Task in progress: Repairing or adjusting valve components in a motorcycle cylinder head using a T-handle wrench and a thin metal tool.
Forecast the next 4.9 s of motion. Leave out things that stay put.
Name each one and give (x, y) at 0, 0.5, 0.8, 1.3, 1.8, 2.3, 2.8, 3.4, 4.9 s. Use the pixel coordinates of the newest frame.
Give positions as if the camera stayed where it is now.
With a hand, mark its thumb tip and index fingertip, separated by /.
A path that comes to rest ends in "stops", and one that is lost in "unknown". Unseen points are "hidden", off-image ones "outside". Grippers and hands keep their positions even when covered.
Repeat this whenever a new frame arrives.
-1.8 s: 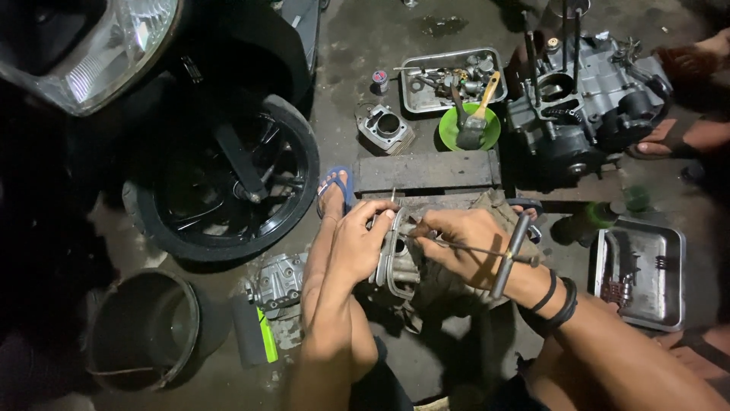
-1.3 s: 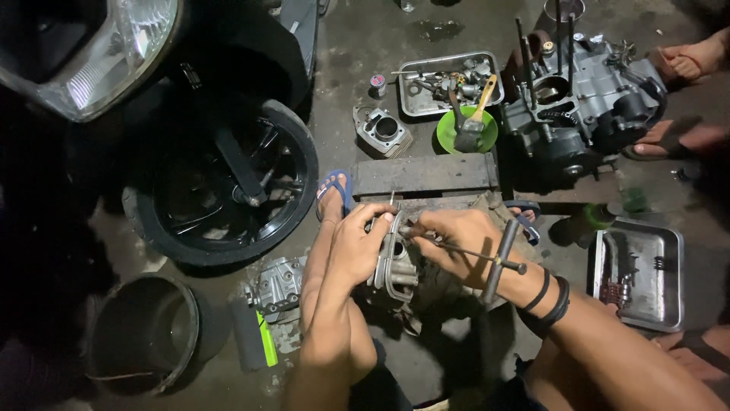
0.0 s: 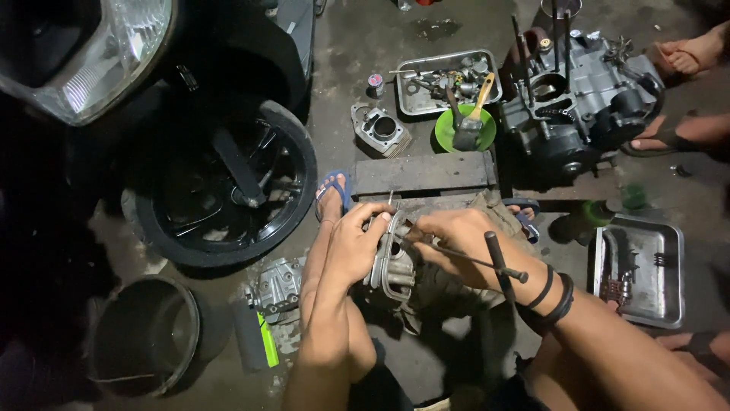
T-handle tool with thin metal shaft: (468, 257) (467, 259) (470, 257) (466, 257) (468, 255) (464, 245) (466, 252) (466, 252) (440, 253)
right hand: (417, 245)/(423, 244) (422, 244)/(424, 249) (423, 246)/(428, 249) (416, 244)/(421, 247) (417, 244)/(421, 248) (421, 234)/(424, 240) (417, 244)/(421, 247) (414, 242)/(420, 247) (404, 237)/(403, 235)

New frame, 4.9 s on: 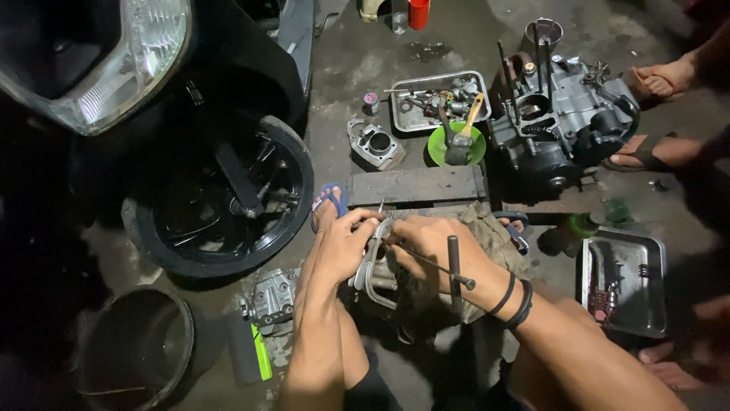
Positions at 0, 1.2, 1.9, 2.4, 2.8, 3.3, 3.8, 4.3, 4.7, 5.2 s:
T-handle tool with thin metal shaft: (431, 263) (445, 265) (435, 272) (442, 265) (437, 264) (437, 267) (451, 260) (443, 265) (438, 266) (455, 254)
right hand: (397, 248)/(395, 246) (401, 247)/(406, 245) (397, 257)/(405, 252) (397, 251)/(410, 258) (394, 253)/(406, 260) (398, 252)/(407, 259) (401, 254)/(410, 261) (400, 254)/(410, 260) (398, 253)/(405, 257) (407, 255)/(414, 257)

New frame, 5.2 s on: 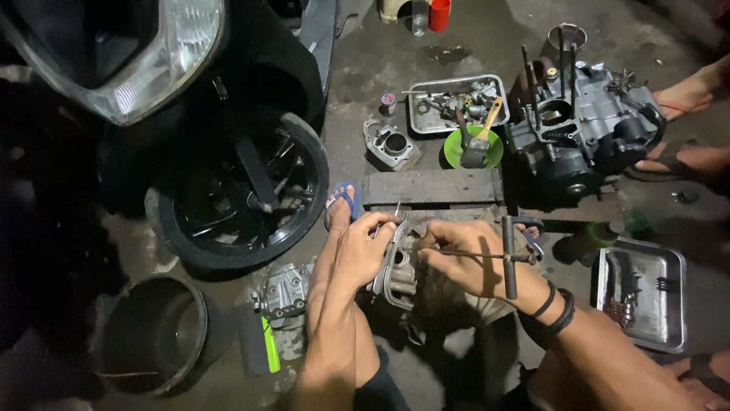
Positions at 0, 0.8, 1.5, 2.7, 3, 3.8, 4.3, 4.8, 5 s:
finned metal cylinder head: (394, 266) (404, 285) (393, 286) stops
T-handle tool with thin metal shaft: (474, 255) (493, 365) (442, 368) (447, 372) (442, 375) (442, 375) (449, 368) (442, 371) (440, 383)
left hand: (393, 229)/(401, 225) (392, 277)/(390, 250) (387, 305)/(378, 281) (389, 309)/(382, 285) stops
right hand: (425, 253)/(432, 255) (449, 320)/(453, 309) (409, 333)/(413, 322) (415, 336)/(415, 322) (411, 338)/(412, 325) (410, 343)/(411, 332) (418, 338)/(420, 327) (418, 339)/(419, 329) (409, 343)/(411, 332)

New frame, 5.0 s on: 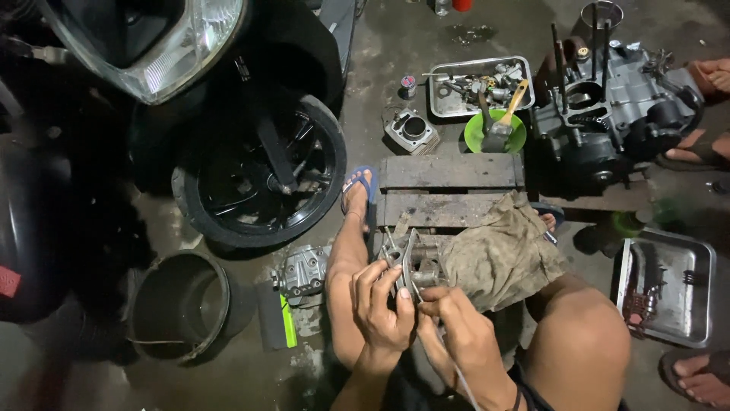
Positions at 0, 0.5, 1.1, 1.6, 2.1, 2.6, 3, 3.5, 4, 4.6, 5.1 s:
T-handle tool with thin metal shaft: (453, 360) (451, 356) (456, 344) (460, 341) (468, 343) (490, 334) (469, 332) (463, 338) (479, 332) (463, 337) (458, 338)
left hand: (406, 291)/(400, 267) (406, 291)/(401, 267) (407, 290)/(400, 267) (418, 290)/(412, 267) (423, 293)/(419, 271) (390, 267)/(389, 244) stops
right hand: (423, 321)/(426, 310) (422, 317)/(423, 301) (428, 314)/(431, 301) (434, 310)/(437, 301) (439, 310)/(443, 303) (460, 309)/(464, 303) (447, 312)/(440, 302) (440, 318)/(432, 308) (454, 312)/(448, 300) (439, 319)/(433, 307) (435, 321)/(430, 307)

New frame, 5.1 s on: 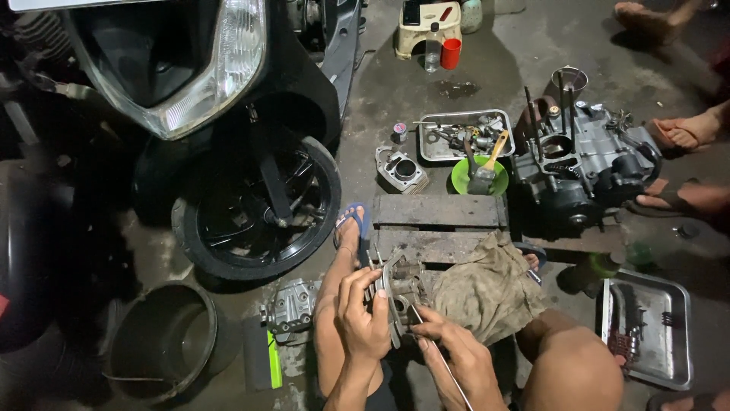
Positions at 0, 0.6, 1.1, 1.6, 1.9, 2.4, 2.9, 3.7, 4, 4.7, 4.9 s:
finned metal cylinder head: (398, 299) (397, 297) (395, 298) (391, 282) (395, 282) (399, 286) (398, 287) (398, 288) (405, 288) stops
left hand: (381, 295)/(380, 274) (381, 293)/(379, 272) (380, 295)/(379, 273) (381, 298)/(376, 276) (385, 299)/(381, 276) (389, 304)/(384, 281) (389, 307)/(384, 284) (389, 311)/(385, 287) (390, 307)/(388, 288) (395, 316)/(390, 293) (397, 317)/(392, 293)
right hand: (424, 348)/(419, 334) (420, 346)/(416, 334) (422, 343)/(419, 325) (408, 323)/(417, 319) (412, 322)/(420, 322) (415, 324)/(423, 326) (416, 327)/(424, 331) (417, 327)/(424, 330) (421, 328)/(429, 330) (420, 333)/(429, 337) (421, 332)/(429, 337)

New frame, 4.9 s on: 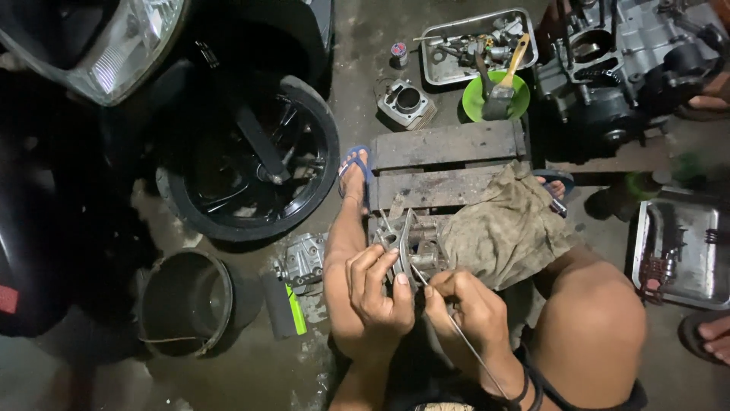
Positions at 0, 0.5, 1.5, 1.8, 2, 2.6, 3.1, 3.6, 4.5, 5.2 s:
T-handle tool with thin metal shaft: (462, 335) (465, 335) (466, 338) (466, 341) (466, 338) (469, 338) (474, 337) (474, 337) (468, 338) (477, 339)

